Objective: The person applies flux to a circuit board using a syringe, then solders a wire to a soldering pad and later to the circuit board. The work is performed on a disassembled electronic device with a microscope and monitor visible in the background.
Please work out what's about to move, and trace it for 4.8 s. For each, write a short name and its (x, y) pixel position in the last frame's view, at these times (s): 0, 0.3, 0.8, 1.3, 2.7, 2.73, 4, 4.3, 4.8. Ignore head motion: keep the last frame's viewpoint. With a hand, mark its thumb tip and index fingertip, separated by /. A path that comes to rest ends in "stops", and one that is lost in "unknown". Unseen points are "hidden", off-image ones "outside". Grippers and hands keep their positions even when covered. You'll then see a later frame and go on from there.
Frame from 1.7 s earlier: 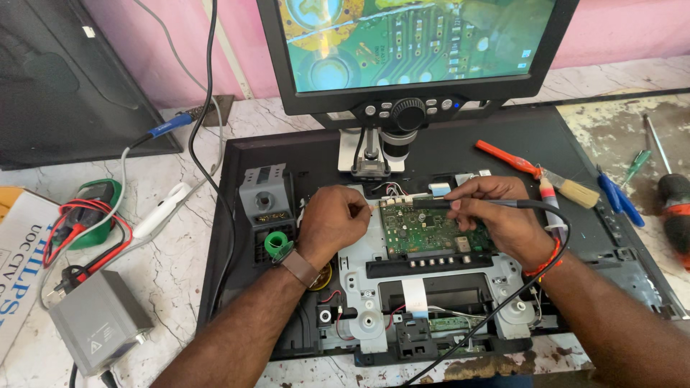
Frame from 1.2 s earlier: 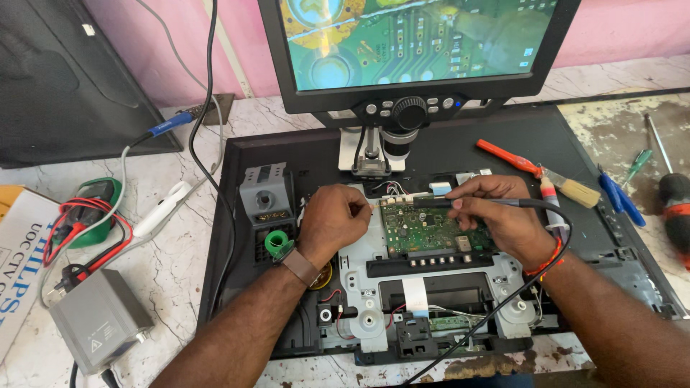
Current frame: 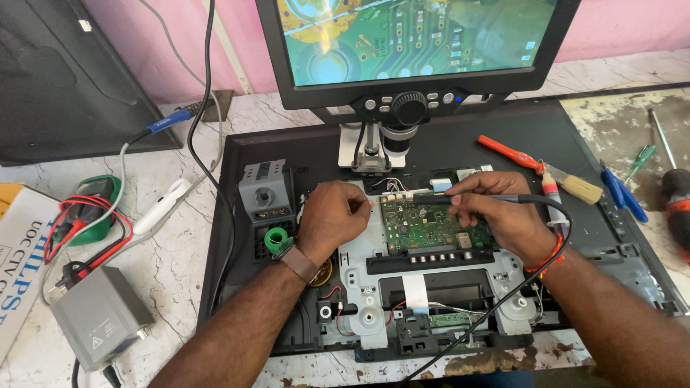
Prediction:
thin solder wire: (377, 198) (377, 198) (376, 197) (376, 197) (360, 194) stops
left hand: (369, 206)/(365, 208) (370, 205)/(365, 208) (369, 206)/(365, 208) (369, 205)/(366, 208) (362, 199)/(357, 201) stops

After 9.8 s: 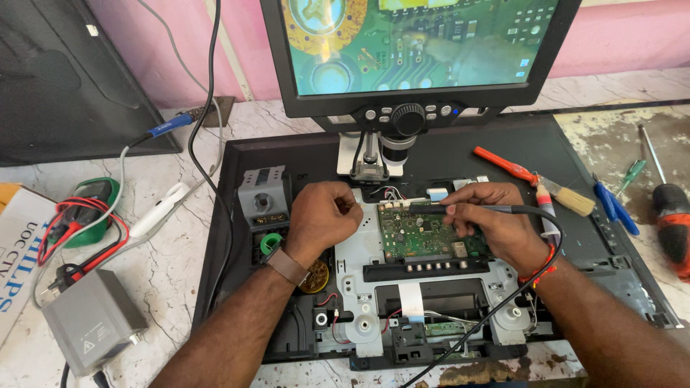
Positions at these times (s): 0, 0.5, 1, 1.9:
black soldering iron: (461, 209) (462, 208) (465, 205) (432, 277)
thin solder wire: (358, 202) (358, 200) (357, 198) (329, 197)
left hand: (358, 209)/(352, 211) (357, 209)/(351, 210) (355, 205)/(349, 206) (317, 202)/(310, 208)
right hand: (454, 209)/(444, 204) (455, 208)/(445, 203) (460, 205)/(451, 200) (428, 276)/(426, 260)

